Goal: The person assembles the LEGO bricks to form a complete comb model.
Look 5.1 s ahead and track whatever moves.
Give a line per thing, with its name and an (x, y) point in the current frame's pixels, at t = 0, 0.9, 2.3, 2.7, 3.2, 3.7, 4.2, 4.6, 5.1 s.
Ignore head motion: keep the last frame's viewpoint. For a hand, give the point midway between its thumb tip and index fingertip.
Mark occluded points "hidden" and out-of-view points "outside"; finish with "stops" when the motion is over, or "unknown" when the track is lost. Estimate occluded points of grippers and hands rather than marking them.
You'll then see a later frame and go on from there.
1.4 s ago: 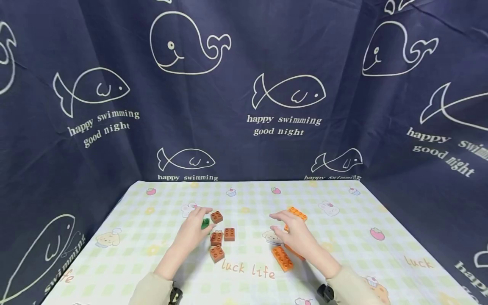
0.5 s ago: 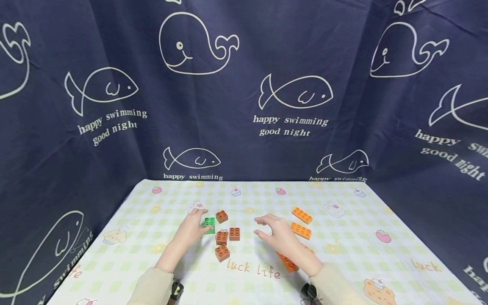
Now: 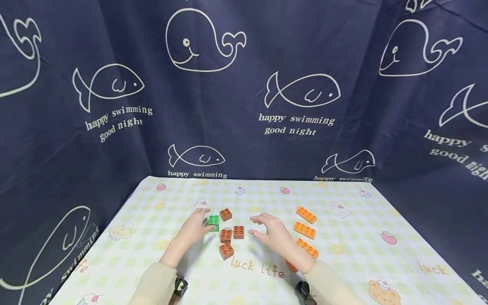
green square brick: (213, 223) (214, 224) (214, 226) (214, 226) (213, 225) (215, 224) (219, 222) (227, 225) (236, 225)
brown square brick: (239, 232) (239, 232) (241, 236) (241, 237) (243, 237) (249, 231) (255, 228) (260, 228) (266, 228)
left hand: (216, 219) (217, 221) (216, 228) (218, 228) (217, 226) (218, 225) (223, 223) (232, 224) (241, 226)
right hand: (254, 226) (244, 229) (247, 238) (245, 239) (246, 239) (251, 232) (257, 228) (262, 229) (270, 229)

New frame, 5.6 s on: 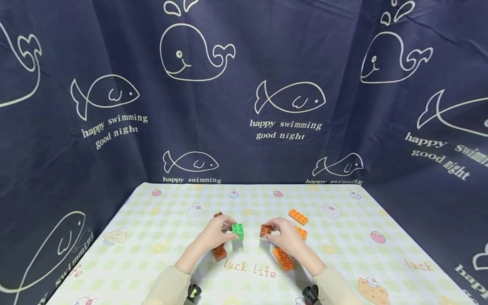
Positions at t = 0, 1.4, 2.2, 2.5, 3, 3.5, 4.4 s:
green square brick: (238, 231) (253, 246) (251, 248) (251, 249) (252, 249) stops
brown square brick: (265, 230) (271, 231) (265, 234) (260, 235) (255, 238) (252, 241) (252, 242)
left hand: (242, 232) (257, 247) (255, 250) stops
right hand: (268, 231) (274, 232) (268, 234) (263, 236) (258, 240) (255, 243) (255, 243)

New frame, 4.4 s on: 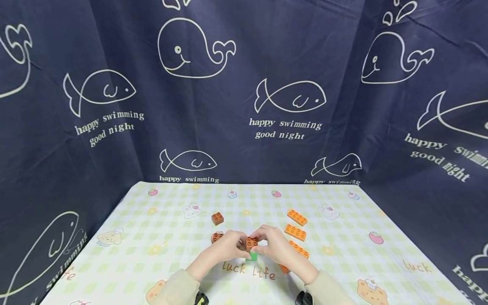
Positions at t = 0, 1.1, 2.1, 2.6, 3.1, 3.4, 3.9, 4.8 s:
flat orange rectangular brick: (284, 268) (284, 268) (284, 268) (284, 268) (284, 268) (284, 268) (284, 268) (282, 258)
right hand: (255, 245) (254, 247) (260, 239) (270, 240) (278, 243) (282, 245) (284, 251) (284, 257)

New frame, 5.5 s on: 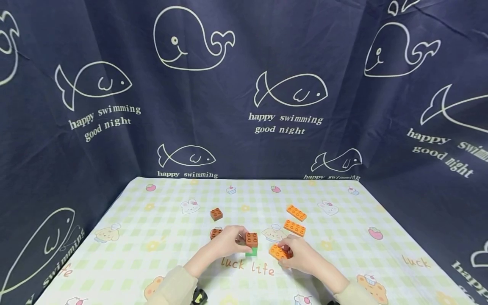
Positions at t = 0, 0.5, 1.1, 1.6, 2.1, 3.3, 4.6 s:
flat orange rectangular brick: (280, 253) (280, 253) (280, 251) (279, 241) (274, 233) (260, 237) (259, 237)
right hand: (283, 256) (283, 258) (282, 255) (281, 242) (276, 234) (261, 236) (260, 239)

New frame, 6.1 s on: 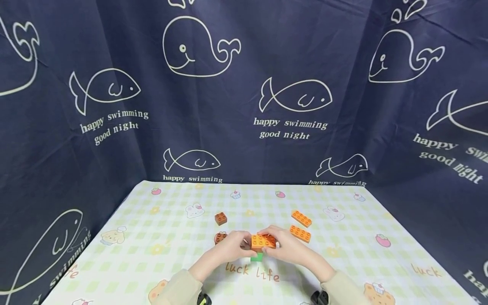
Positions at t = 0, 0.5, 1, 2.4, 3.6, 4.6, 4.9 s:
brown square brick: hidden hidden hidden (223, 256) (223, 253) (234, 245) (236, 242)
left hand: (261, 252) (261, 252) (261, 249) (233, 250) (230, 258) (240, 246) (242, 243)

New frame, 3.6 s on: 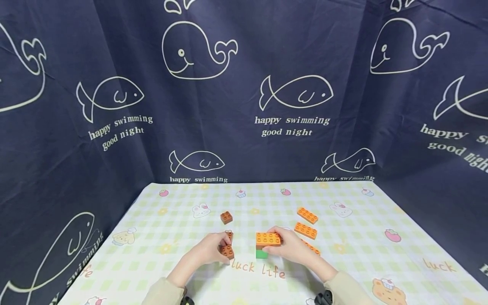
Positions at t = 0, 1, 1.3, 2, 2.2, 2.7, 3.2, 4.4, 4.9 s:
brown square brick: (227, 252) (237, 243) (239, 240) (245, 232) (247, 230) (252, 230) (257, 230) (261, 234) (261, 234)
left hand: (234, 256) (243, 244) (245, 241) (250, 233) (252, 232) (258, 231) (263, 233) (268, 235) (268, 236)

